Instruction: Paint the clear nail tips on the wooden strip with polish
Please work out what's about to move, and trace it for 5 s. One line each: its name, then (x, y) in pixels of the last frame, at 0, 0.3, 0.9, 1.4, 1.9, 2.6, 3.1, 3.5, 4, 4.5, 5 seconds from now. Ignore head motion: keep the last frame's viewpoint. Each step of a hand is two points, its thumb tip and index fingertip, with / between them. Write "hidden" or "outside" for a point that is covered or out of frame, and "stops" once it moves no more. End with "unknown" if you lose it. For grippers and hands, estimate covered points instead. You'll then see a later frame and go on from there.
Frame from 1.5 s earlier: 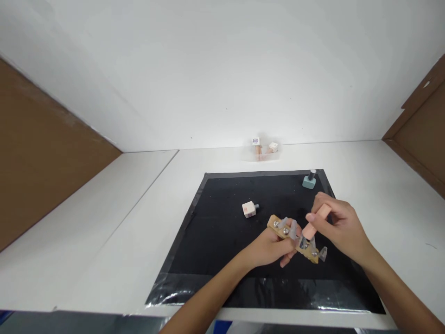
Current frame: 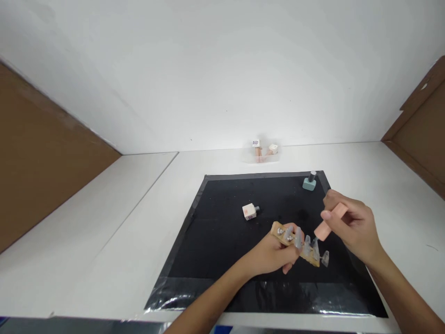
wooden strip with clear nail tips: (297, 244) (298, 247) (300, 250) (301, 252) (303, 253) (304, 255) (307, 260) (307, 258) (304, 248) (299, 244) (296, 242)
peach polish brush cap: (330, 222) (327, 217) (327, 219) (327, 226) (337, 220) (341, 214) (333, 218) (326, 217) (329, 201) (330, 204) (329, 195)
left hand: (301, 255)/(297, 246) (309, 250)/(300, 245) (308, 248)/(300, 248) (306, 247)/(299, 244) (306, 248)/(299, 243) (304, 249)/(300, 247) (315, 257)/(304, 253) (318, 256)/(306, 252) (314, 251)/(299, 241) (296, 242)/(284, 219) (248, 216)/(248, 200)
right hand: (318, 209)/(336, 232) (314, 209)/(333, 231) (317, 207)/(331, 227) (317, 216)/(325, 232) (332, 211)/(331, 224) (332, 202)/(341, 223) (322, 202)/(340, 225) (317, 200)/(335, 224) (322, 188)/(328, 210) (322, 191)/(328, 214) (330, 188)/(321, 201)

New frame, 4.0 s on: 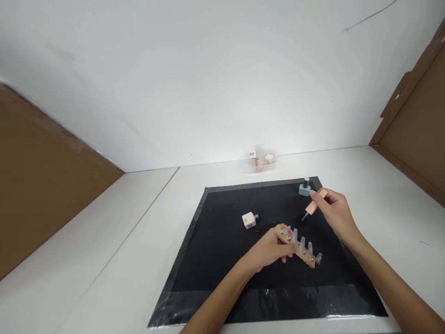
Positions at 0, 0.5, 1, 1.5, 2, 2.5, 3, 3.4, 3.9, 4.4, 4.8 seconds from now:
peach polish brush cap: (316, 202) (316, 204) (314, 196) (307, 203) (299, 221) (299, 232) (297, 234) (291, 230) (287, 229) (286, 228) (293, 230)
white square polish bottle: (249, 220) (249, 220) (249, 220) (250, 212) (257, 208) (263, 209) (265, 211) stops
left hand: (305, 249)/(293, 241) (292, 243)/(280, 223) (246, 222)/(245, 207) (251, 220)/(247, 215) (253, 208)/(261, 205) (257, 208)/(266, 206) (260, 208)/(267, 208) (259, 207)/(266, 211) (262, 209)/(265, 213) stops
right hand: (309, 191)/(315, 210) (309, 194)/(316, 214) (314, 190)/(309, 203) (305, 199)/(300, 207) (300, 223)/(290, 219) (301, 235)/(285, 235) (301, 235)/(287, 242) (300, 232)/(287, 244) (297, 232)/(283, 239) (293, 233)/(283, 237) (294, 230)/(284, 237)

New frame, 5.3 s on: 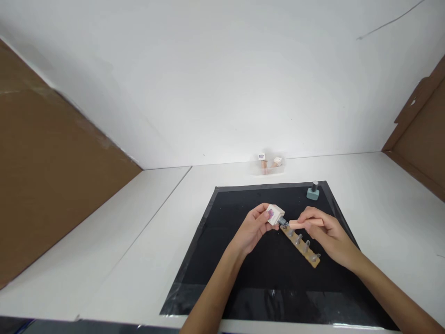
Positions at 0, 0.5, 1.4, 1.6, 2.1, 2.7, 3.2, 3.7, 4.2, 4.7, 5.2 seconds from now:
peach polish brush cap: (305, 224) (299, 223) (301, 218) (303, 218) (306, 213) (315, 231) (315, 231) (313, 233) (317, 221) (311, 215) (307, 225)
white square polish bottle: (275, 214) (272, 212) (268, 207) (271, 210) (270, 216) (269, 216) (269, 216) (269, 216) (269, 214) (266, 209) (268, 212)
left hand: (273, 211)/(276, 212) (267, 210)/(274, 207) (265, 205)/(270, 204) (276, 213)/(268, 208) (272, 222)/(267, 215) (269, 223)/(266, 216) (270, 222)/(266, 216) (271, 222)/(266, 215) (275, 219)/(267, 212) (262, 200)/(270, 208) (265, 203)/(272, 200)
right hand: (302, 221)/(298, 228) (299, 219)/(295, 224) (306, 214)/(301, 217) (307, 216)/(304, 219) (309, 212)/(310, 216) (306, 236)/(317, 238) (308, 236)/(319, 238) (308, 240)/(317, 241) (313, 224)/(322, 227) (307, 216)/(305, 216) (302, 225)/(297, 227)

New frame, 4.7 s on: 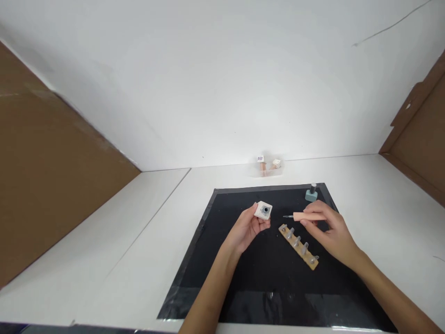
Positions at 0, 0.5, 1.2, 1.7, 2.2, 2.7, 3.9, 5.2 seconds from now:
peach polish brush cap: (308, 216) (304, 226) (294, 227) (293, 226) (290, 228) (289, 230) (294, 222) (314, 232)
left hand: (260, 202)/(268, 210) (263, 205)/(270, 201) (270, 217)/(265, 201) (260, 210)/(261, 202) (258, 214)/(264, 202) (262, 216)/(267, 204) (251, 212)/(260, 200) (264, 214)/(267, 204)
right hand: (304, 218)/(302, 217) (299, 226)/(294, 228) (291, 229)/(282, 225) (291, 227)/(283, 225) (290, 230)/(282, 228) (286, 231)/(281, 230) (292, 220)/(284, 222) (311, 236)/(311, 240)

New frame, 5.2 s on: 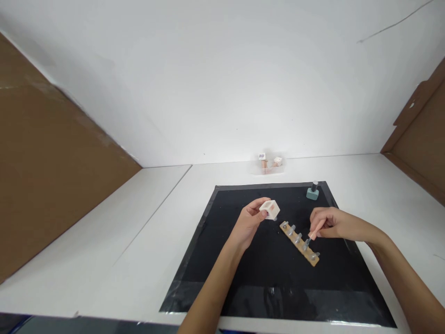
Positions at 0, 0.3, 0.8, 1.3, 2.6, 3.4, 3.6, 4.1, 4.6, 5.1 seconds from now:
wooden strip with clear nail tips: (300, 244) (300, 244) (300, 244) (300, 244) (301, 245) (295, 234) (290, 221) (282, 211) (284, 209) (278, 219)
peach polish brush cap: (317, 228) (316, 228) (317, 226) (317, 225) (319, 216) (325, 199) (325, 204) (330, 225) (318, 235) (309, 239)
left hand: (268, 210)/(270, 201) (268, 210)/(270, 201) (276, 213)/(270, 206) (271, 208)/(263, 210) (283, 241)/(286, 223) (286, 225)/(278, 220) (279, 213)/(272, 209) (267, 207)/(263, 202) (269, 211)/(267, 206) (283, 225)/(284, 216)
right hand: (313, 233)/(313, 236) (313, 233)/(312, 237) (312, 232)/(313, 237) (312, 227)/(312, 231) (312, 214)/(313, 218) (324, 194)/(321, 197) (321, 195)/(320, 203) (316, 208)/(313, 216) (305, 223)/(299, 220) (302, 226)/(295, 230)

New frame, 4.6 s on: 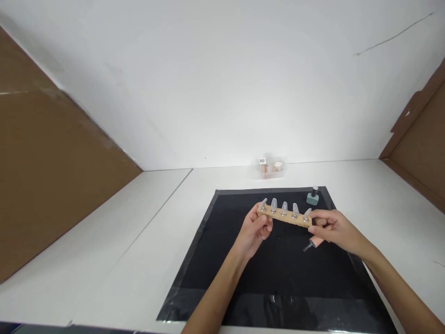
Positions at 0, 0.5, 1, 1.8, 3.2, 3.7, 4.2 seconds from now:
wooden strip with clear nail tips: (284, 214) (279, 224) (275, 219) (281, 223) (280, 227) (280, 229) (281, 231)
peach polish brush cap: (318, 240) (310, 244) (308, 246) (316, 215) (318, 219) (316, 220) (315, 223)
left hand: (270, 216)/(268, 211) (283, 230)/(284, 221) (285, 226)/(282, 216) (291, 224)/(287, 224) (295, 237)/(288, 233) (295, 242)/(288, 236) (293, 246)/(290, 239)
right hand: (305, 228)/(299, 225) (302, 230)/(295, 235) (296, 229)/(299, 243) (315, 201)/(317, 214) (314, 220)/(313, 229) (312, 222)/(311, 232) (309, 224)/(310, 234)

